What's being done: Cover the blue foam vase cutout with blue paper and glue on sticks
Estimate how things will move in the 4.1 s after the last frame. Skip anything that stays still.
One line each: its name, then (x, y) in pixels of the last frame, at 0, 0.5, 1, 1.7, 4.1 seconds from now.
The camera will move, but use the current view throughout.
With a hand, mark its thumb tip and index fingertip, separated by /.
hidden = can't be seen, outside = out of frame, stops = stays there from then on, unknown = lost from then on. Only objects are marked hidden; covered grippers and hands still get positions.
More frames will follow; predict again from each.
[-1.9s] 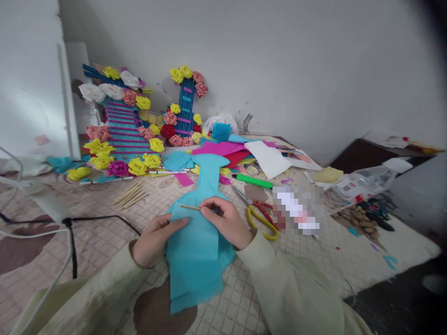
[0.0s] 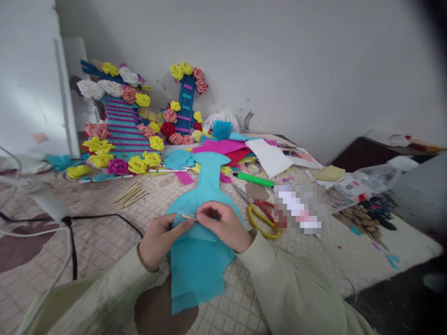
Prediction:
blue paper sheet: (196, 264) (196, 264) (196, 264) (195, 263) outside
thin wooden stick: (191, 217) (190, 215) (190, 213) (190, 214) (97, 284)
left hand: (195, 220)/(192, 228) (194, 218)/(194, 220) (191, 215)/(192, 217) (190, 214)/(191, 213) (48, 277)/(104, 265)

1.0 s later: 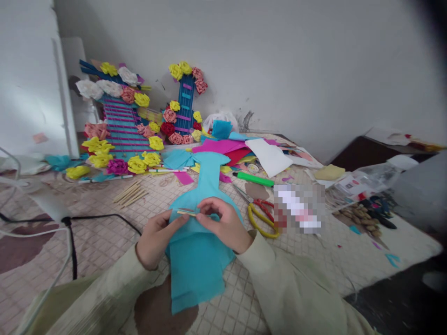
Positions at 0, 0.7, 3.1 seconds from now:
blue paper sheet: (196, 263) (195, 263) outside
thin wooden stick: (190, 213) (190, 213) (95, 285)
left hand: (191, 215)/(192, 217) (189, 214)/(190, 213) (46, 278)/(103, 265)

